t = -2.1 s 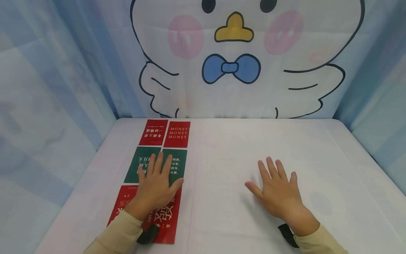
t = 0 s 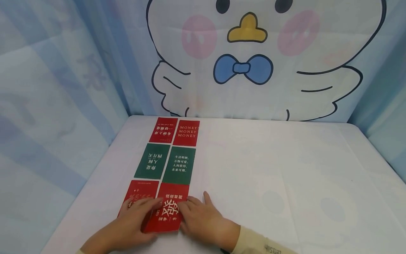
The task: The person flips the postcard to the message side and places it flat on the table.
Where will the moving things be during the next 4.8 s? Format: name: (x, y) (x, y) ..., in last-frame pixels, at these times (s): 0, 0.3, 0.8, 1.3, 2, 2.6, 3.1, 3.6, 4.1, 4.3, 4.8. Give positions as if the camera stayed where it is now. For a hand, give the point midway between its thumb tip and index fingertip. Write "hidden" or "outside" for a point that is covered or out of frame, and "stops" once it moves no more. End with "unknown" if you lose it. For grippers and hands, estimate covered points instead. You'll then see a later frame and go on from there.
red postcard with one large Chinese character: (169, 208) (169, 208) (170, 204) (168, 195) (172, 199) (171, 207) (170, 208) stops
left hand: (163, 220) (160, 215) (156, 201) (155, 191) (164, 197) (164, 203) (165, 204) (164, 204) (174, 173) (178, 170) (178, 169)
right hand: (181, 217) (180, 214) (182, 199) (185, 189) (185, 193) (184, 199) (184, 203) (184, 204) (188, 174) (187, 172) (188, 166)

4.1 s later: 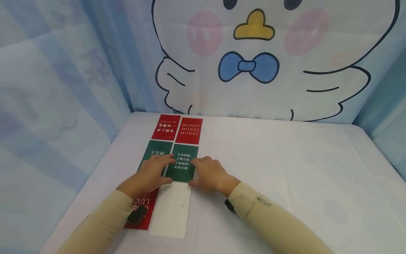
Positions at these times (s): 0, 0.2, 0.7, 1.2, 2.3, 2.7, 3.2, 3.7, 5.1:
green postcard with four lines of small text: (182, 162) (182, 162) (183, 160) (184, 156) (182, 148) (182, 152) (182, 158) (182, 160) (183, 162)
left hand: (176, 171) (180, 168) (180, 168) (179, 162) (172, 143) (174, 149) (176, 156) stops
right hand: (190, 173) (189, 171) (190, 165) (194, 163) (194, 142) (193, 148) (192, 156) stops

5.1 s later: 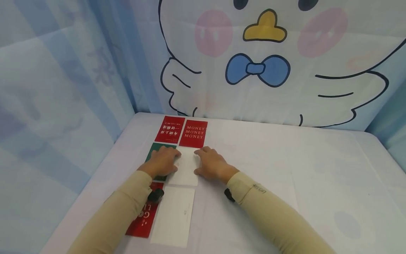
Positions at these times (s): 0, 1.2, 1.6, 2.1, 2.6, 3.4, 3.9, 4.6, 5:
red MONEY postcard: (193, 133) (193, 132) (193, 132) (194, 131) (193, 130) (196, 124) (196, 122) (195, 127) (194, 129)
left hand: (181, 160) (190, 141) (191, 141) (191, 139) (186, 126) (186, 122) (187, 122) (188, 129) (189, 132)
right hand: (197, 161) (202, 146) (202, 145) (204, 140) (206, 129) (211, 122) (209, 121) (205, 128) (204, 131)

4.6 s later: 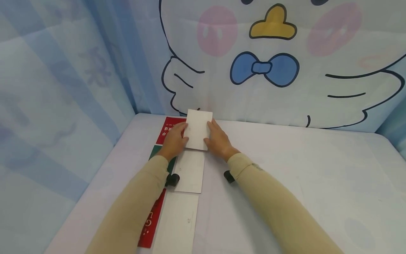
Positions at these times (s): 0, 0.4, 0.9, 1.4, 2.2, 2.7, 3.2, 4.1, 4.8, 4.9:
red GOOD LUCK postcard: (152, 219) (152, 219) (152, 219) (152, 219) (152, 219) (152, 219) (152, 219) (139, 222) (136, 222) (135, 220)
left hand: (190, 130) (191, 134) (190, 137) (190, 138) (190, 140) (186, 140) (159, 178) (136, 230) (132, 226) (130, 224)
right hand: (208, 129) (208, 133) (206, 136) (206, 138) (204, 140) (208, 146) (190, 184) (145, 245) (143, 231) (144, 227)

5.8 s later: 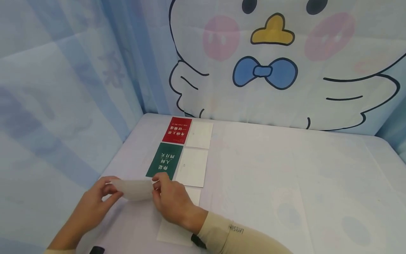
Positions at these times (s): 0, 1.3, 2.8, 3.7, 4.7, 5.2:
red GOOD LUCK postcard: (135, 189) (144, 207) (143, 208) (147, 206) stops
left hand: (124, 187) (138, 197) (140, 197) (141, 181) (160, 166) (159, 164)
right hand: (155, 185) (159, 198) (160, 200) (172, 181) (171, 169) (171, 167)

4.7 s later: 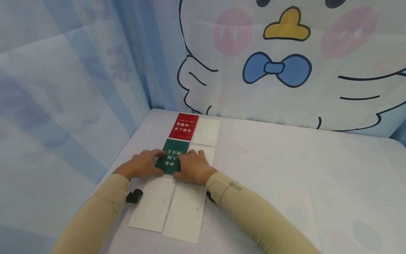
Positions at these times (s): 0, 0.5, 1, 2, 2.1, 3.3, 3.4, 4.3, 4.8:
green postcard with three lines of large text: (171, 157) (171, 155) (173, 153) (166, 143) (166, 142) (171, 154) (171, 155) (172, 158) (172, 159)
left hand: (166, 163) (165, 161) (164, 158) (153, 139) (153, 139) (165, 151) (164, 152) stops
right hand: (178, 166) (178, 164) (182, 161) (183, 141) (183, 140) (181, 153) (181, 154) (181, 157) (180, 158)

